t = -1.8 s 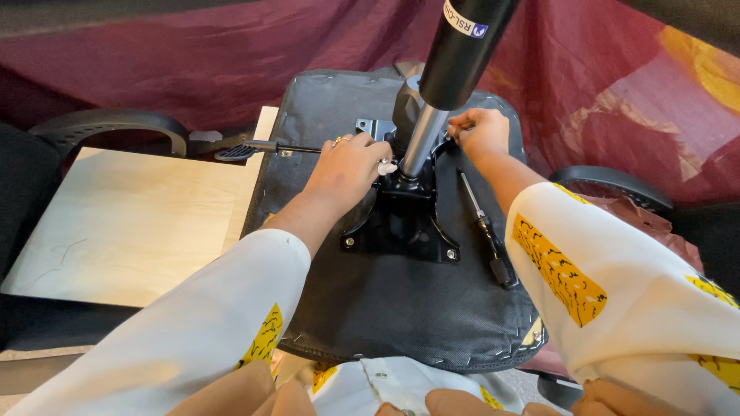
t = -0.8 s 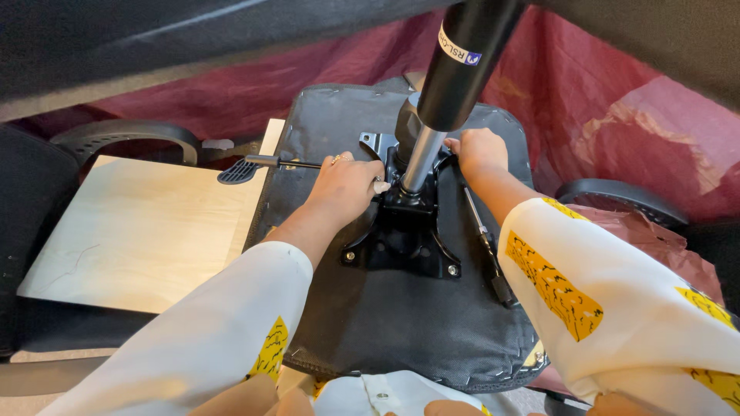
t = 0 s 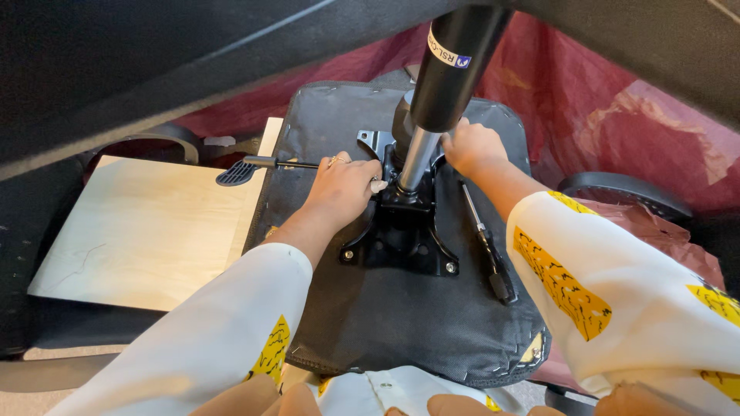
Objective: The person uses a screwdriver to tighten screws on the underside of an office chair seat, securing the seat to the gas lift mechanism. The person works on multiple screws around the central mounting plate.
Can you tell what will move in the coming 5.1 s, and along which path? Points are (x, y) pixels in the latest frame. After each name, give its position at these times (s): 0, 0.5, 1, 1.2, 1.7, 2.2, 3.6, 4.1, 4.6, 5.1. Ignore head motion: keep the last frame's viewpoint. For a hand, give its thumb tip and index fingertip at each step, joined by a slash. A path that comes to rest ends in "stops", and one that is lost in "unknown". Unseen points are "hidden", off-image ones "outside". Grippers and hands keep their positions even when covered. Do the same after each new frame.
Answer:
left hand: (372, 185)/(374, 181) (374, 184)/(374, 181) (373, 184)/(373, 182) (374, 184)/(374, 182) (372, 184)/(375, 180) (374, 183)/(375, 181) (370, 182)/(372, 179) (381, 182)/(366, 181) (332, 187)/(338, 172) (351, 206)/(355, 172)
right hand: (443, 134)/(462, 131) (448, 146)/(458, 134) (439, 137)/(453, 145) (443, 136)/(452, 143) (451, 139)/(451, 132) (446, 143)/(449, 138) (444, 139)/(452, 135) (440, 143)/(451, 149) (419, 224)/(423, 217) (409, 242)/(414, 229)

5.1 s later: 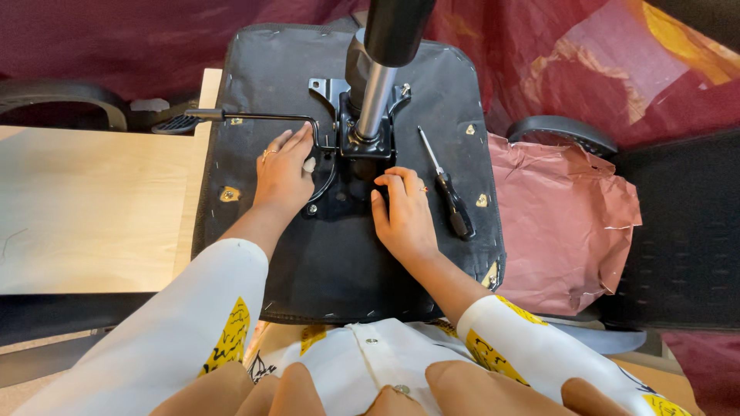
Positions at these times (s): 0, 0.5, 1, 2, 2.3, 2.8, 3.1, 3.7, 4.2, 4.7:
black-handled screwdriver: (445, 183) (445, 183) (445, 183) (445, 183) (445, 183) (445, 183) (445, 183) (445, 183) (448, 170) (470, 67)
small silver screw: hidden hidden hidden (311, 79) (314, 83) (321, 83) (321, 81) (324, 87) stops
left hand: (312, 164)/(315, 129) (328, 169)/(329, 156) (303, 165)/(316, 152) (307, 80)/(309, 71) (302, 76)/(307, 72) (311, 86)/(317, 79) (307, 81)/(321, 77) (317, 90)/(319, 73) (356, 129)/(347, 102) (384, 124)/(367, 95)
right hand: (375, 194)/(380, 180) (375, 195)/(380, 182) (375, 196)/(379, 183) (373, 197)/(377, 185) (372, 196)/(378, 182) (372, 198)/(377, 183) (371, 198)/(377, 183) (412, 199)/(417, 178) (442, 195)/(465, 184) (476, 50)/(500, 41)

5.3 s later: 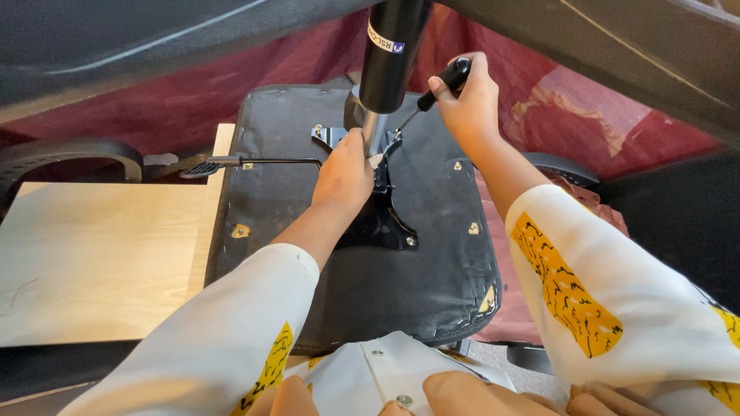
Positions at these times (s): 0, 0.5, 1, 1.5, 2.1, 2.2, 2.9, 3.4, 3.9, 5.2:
black-handled screwdriver: (429, 99) (422, 98) (423, 104) (427, 95) (420, 109) (421, 115) (418, 104) (422, 103) (423, 103) (429, 98)
left hand: (375, 154)/(360, 145) (380, 154)/(359, 152) (405, 171)/(392, 169) (423, 128)/(408, 73) (429, 127)/(402, 92) (428, 121)/(404, 93) (429, 120)/(409, 91) (435, 121)/(412, 94) (431, 129)/(410, 95) (404, 238)/(404, 209)
right hand: (431, 80)/(455, 70) (426, 74)/(434, 49) (417, 91)/(428, 68) (418, 100)/(421, 80) (409, 90)/(437, 93) (405, 95)/(425, 85) (416, 105)/(415, 88) (406, 89)/(426, 70) (408, 80)/(431, 77) (426, 95)/(434, 69)

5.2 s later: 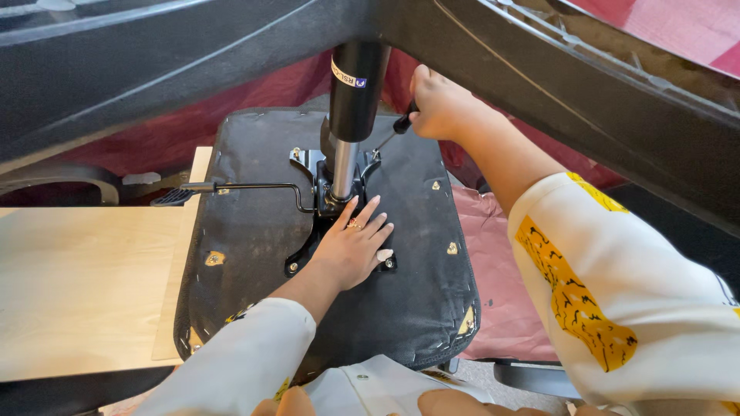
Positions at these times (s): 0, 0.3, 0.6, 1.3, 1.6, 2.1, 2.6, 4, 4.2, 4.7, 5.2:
right hand: (407, 115)/(414, 89) (402, 112)/(417, 107) (399, 118)/(413, 90) (399, 105)/(415, 107) (420, 132)/(419, 114) (393, 115)/(419, 116) (407, 123)/(407, 114) (395, 104)/(413, 107) (391, 103)/(413, 102) (395, 99)/(421, 112) (405, 124)/(402, 114)

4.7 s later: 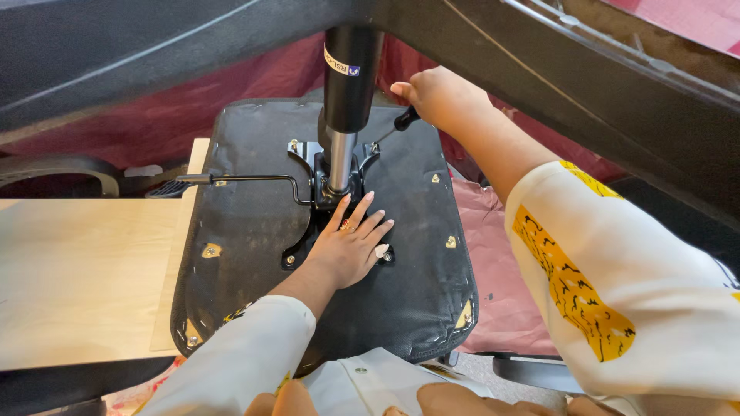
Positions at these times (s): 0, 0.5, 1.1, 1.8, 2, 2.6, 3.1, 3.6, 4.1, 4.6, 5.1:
black-handled screwdriver: (404, 120) (398, 116) (396, 118) (391, 119) (395, 116) (403, 116) (406, 119) (397, 114) (403, 110) (385, 112) (395, 112)
right hand: (396, 89)/(422, 103) (407, 115)/(403, 104) (392, 111)/(413, 100) (387, 110)/(399, 83) (405, 109)/(405, 93) (420, 115)/(419, 90) (410, 121)/(417, 88) (394, 93)/(414, 95) (418, 105)/(414, 89) (380, 87)/(390, 78) (386, 84)/(412, 88)

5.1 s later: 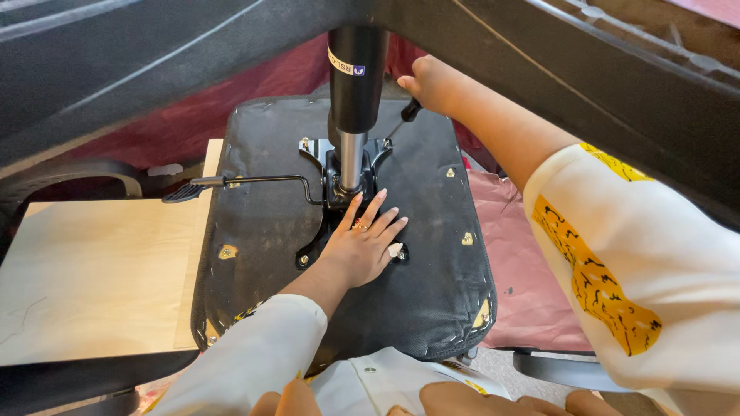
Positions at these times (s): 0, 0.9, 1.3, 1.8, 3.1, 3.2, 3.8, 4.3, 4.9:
right hand: (400, 84)/(426, 88) (408, 99)/(418, 72) (397, 90)/(426, 93) (412, 104)/(411, 88) (428, 112)/(424, 89) (425, 114)/(419, 93) (409, 107)/(410, 88) (396, 88)/(419, 80) (403, 84)/(429, 89)

